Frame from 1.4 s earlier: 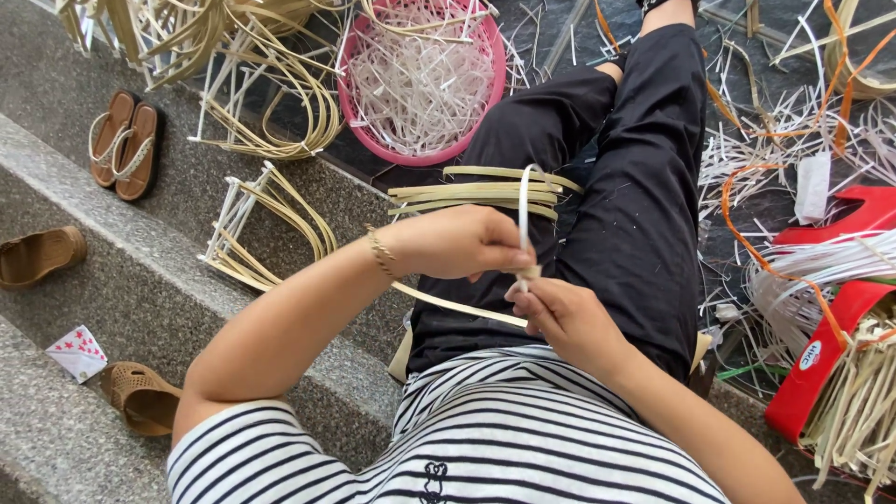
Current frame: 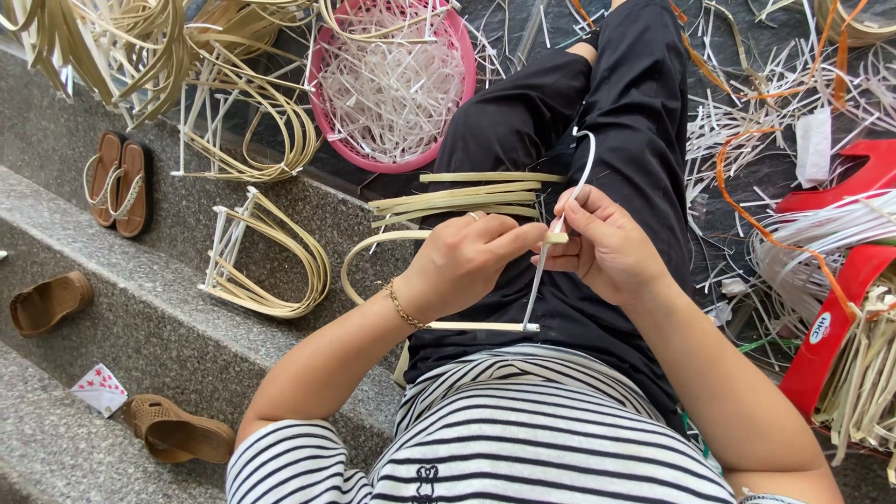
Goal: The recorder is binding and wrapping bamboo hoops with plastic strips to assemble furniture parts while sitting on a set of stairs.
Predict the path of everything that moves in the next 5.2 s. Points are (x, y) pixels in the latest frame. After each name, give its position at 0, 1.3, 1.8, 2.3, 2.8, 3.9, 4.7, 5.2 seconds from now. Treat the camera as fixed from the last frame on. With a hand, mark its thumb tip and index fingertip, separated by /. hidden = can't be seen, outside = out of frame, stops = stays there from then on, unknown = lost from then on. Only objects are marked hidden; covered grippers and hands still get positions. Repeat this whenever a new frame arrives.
bamboo hoop with white-wrapped crossbar: (347, 266) (356, 260) (356, 254) (357, 254) (364, 249) (364, 255) stops
white plastic binding strip: (585, 168) (588, 141) (682, 232) (519, 305) (508, 297) (650, 127) (584, 273) (575, 103)
left hand: (514, 248)/(543, 228) (544, 245)/(555, 235) (537, 235)/(554, 228) (528, 245)/(537, 228) (550, 232)/(554, 225) (536, 220)/(540, 209) (551, 234)/(540, 225) (552, 245)/(551, 238)
right hand: (575, 201)/(562, 212) (574, 195)/(571, 197) (567, 265)/(570, 255) (542, 292)/(528, 274) (564, 192)/(546, 214) (563, 258)/(554, 223) (588, 251)/(567, 223) (544, 187)/(553, 217)

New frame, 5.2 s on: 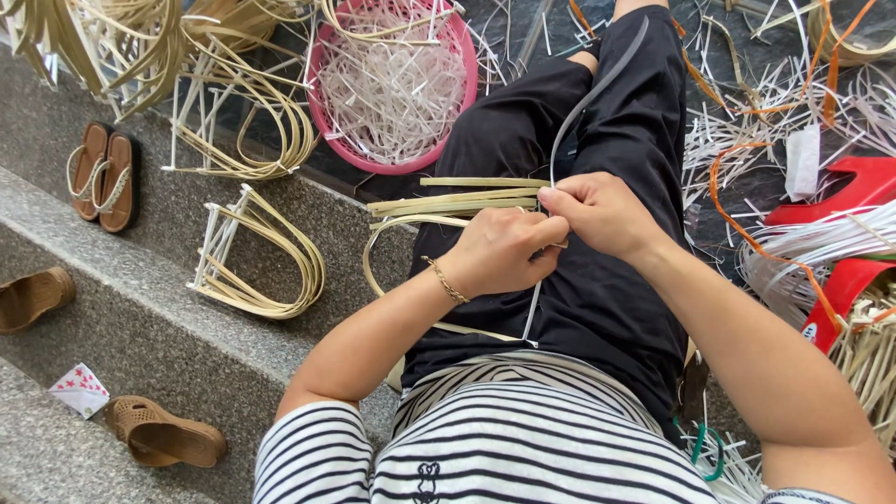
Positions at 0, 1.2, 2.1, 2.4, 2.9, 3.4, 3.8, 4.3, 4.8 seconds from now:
bamboo hoop with white-wrapped crossbar: (368, 260) (363, 271) (358, 267) (357, 269) (358, 270) (362, 267) (359, 274) (569, 253) (671, 229)
white plastic binding strip: (577, 112) (573, 225) (561, 257) (573, 229) (569, 234) (552, 242) (520, 277) (521, 218) (562, 158)
green-handled scissors: (700, 431) (700, 431) (700, 431) (700, 431) (700, 431) (700, 431) (700, 431) (700, 431) (740, 407)
left hand: (553, 250)/(552, 243) (553, 267)/(542, 259) (546, 244)/(548, 236) (555, 246)/(543, 235) (543, 255)/(536, 242) (535, 246)/(545, 235) (521, 239)/(541, 227) (505, 188)/(541, 157) (541, 135)/(559, 123)
right hand: (545, 193)/(553, 223) (577, 212)/(550, 221) (572, 246)/(585, 225) (570, 240)/(575, 215) (559, 223)/(561, 219) (547, 244)/(528, 224) (524, 314)/(528, 318) (690, 396)/(730, 376) (692, 419)/(743, 385)

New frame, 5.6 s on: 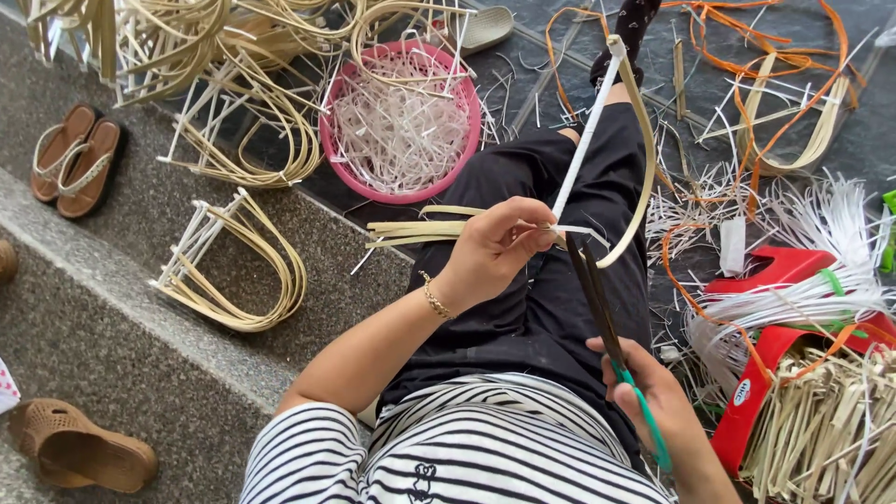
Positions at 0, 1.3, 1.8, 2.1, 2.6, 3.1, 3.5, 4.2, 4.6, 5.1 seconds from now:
green-handled scissors: (616, 357) hidden hidden hidden hidden (639, 488) stops
long curved bamboo strip: hidden (493, 228) (522, 231) (539, 254) (511, 333) (328, 285) (337, 284) (384, 343) (373, 291) (377, 295)
short bamboo crosspiece: hidden hidden hidden hidden hidden hidden outside (675, 295) (565, 303) (524, 329)
left hand: (549, 238)/(551, 222) (479, 222)/(475, 207) (487, 244)/(487, 213) (416, 229)/(413, 214) (508, 234)/(536, 188) (332, 111)/(340, 99) (366, 122)/(372, 94) (418, 175)/(423, 172) (478, 239)/(484, 222) (513, 264)/(521, 247)

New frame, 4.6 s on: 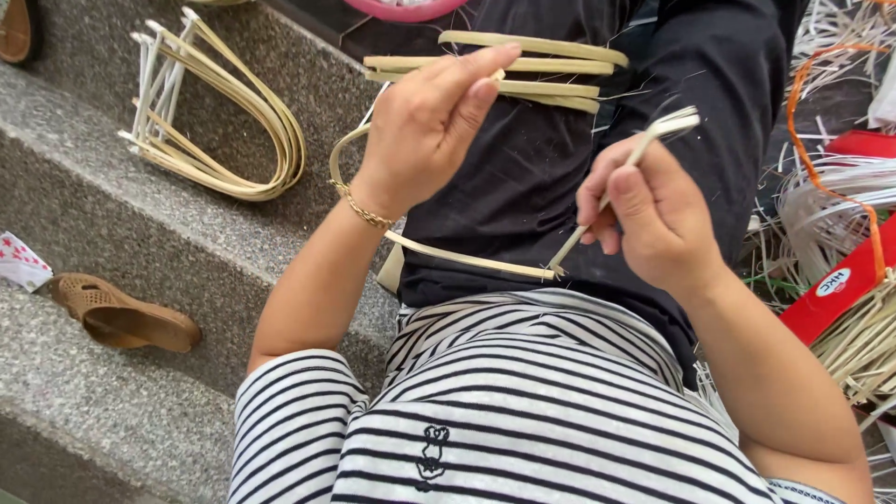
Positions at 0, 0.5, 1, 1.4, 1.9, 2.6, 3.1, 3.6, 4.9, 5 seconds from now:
long curved bamboo strip: (336, 165) (341, 171) (337, 182) (361, 151) (419, 103) (407, 84) (379, 104) (379, 123) (365, 162) (367, 157)
short bamboo crosspiece: (616, 189) (549, 215) (551, 223) (547, 234) (573, 196) (584, 184) (579, 212) (587, 208) (570, 233) (574, 226)
white plastic binding strip: hidden hidden hidden hidden hidden hidden (768, 109) hidden outside outside
left hand: (496, 82)/(507, 50) (546, 126)/(563, 100) (558, 170)/(596, 143) (584, 173)/(595, 153) (572, 134)/(584, 119) (587, 117)/(606, 101) (613, 152)/(629, 143) (622, 130)/(632, 115) (608, 179)/(627, 168) (608, 175)/(620, 165)
right hand: (625, 174)/(601, 185) (539, 214)/(539, 225) (552, 198)/(547, 214) (545, 194)/(533, 203) (819, 117)/(815, 111) unknown

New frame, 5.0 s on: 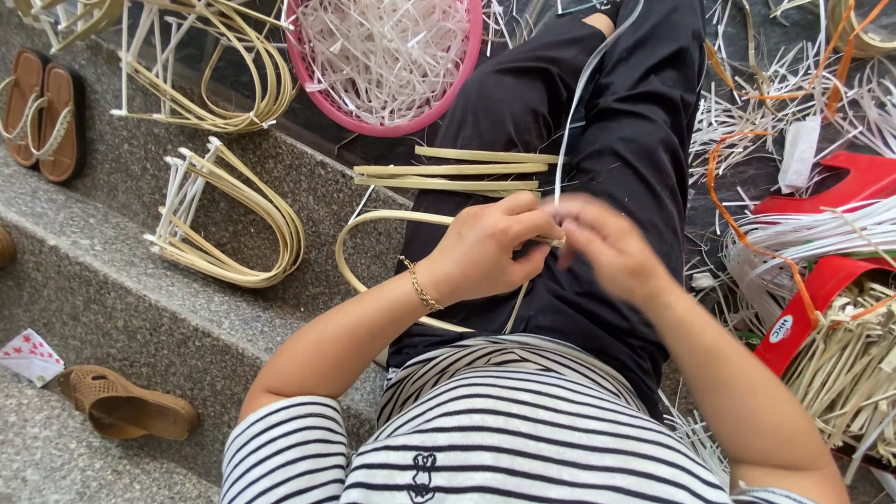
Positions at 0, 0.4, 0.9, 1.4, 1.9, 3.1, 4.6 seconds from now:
long curved bamboo strip: (342, 249) (345, 247) (347, 243) (336, 264) (335, 264) (332, 283) (337, 250)
short bamboo crosspiece: (522, 297) (530, 300) (528, 305) (526, 293) (526, 290) (528, 295) (515, 270)
white plastic binding strip: (570, 119) (593, 131) (678, 153) (548, 136) (563, 140) (571, 135) (668, 208)
left hand: (545, 252)/(553, 244) (562, 263)/(564, 255) (574, 269)/(558, 260) (542, 256)/(558, 244) (539, 253)/(545, 242) (542, 268)/(544, 253) (528, 235)/(530, 222)
right hand: (565, 233)/(554, 226) (584, 243)/(587, 249) (587, 256)/(586, 243) (548, 244)/(549, 247) (550, 270)/(547, 250) (558, 223)/(571, 232) (875, 236)/(841, 241)

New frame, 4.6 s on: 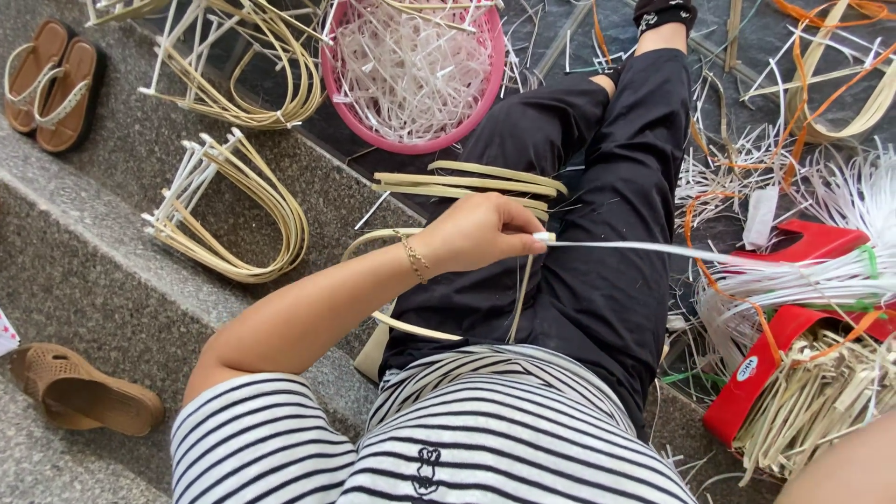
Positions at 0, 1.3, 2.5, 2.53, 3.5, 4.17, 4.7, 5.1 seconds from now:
long curved bamboo strip: (350, 252) (354, 250) (424, 317) (426, 312) (395, 327) (389, 277) (480, 317) (430, 301)
short bamboo crosspiece: (524, 288) (528, 300) (544, 235) (544, 232) (615, 271) (586, 178) (629, 308) (637, 303)
white plastic binding strip: (658, 248) (645, 323) (687, 153) (705, 150) (682, 210) (636, 270) (671, 279) (718, 311)
left hand: (540, 255)/(541, 244) (535, 258)/(538, 246) (525, 194)/(533, 196) (525, 195)/(538, 196) (536, 214)/(546, 205) (499, 154)/(478, 144) (543, 278)/(535, 259) (550, 246)/(549, 232)
right hand: (842, 290)/(813, 292) (559, 349)/(557, 327) (560, 253)/(530, 235) (550, 263)/(522, 246) (545, 288)/(533, 279) (755, 360)/(749, 352) (565, 249)/(565, 260) (534, 296)/(513, 296)

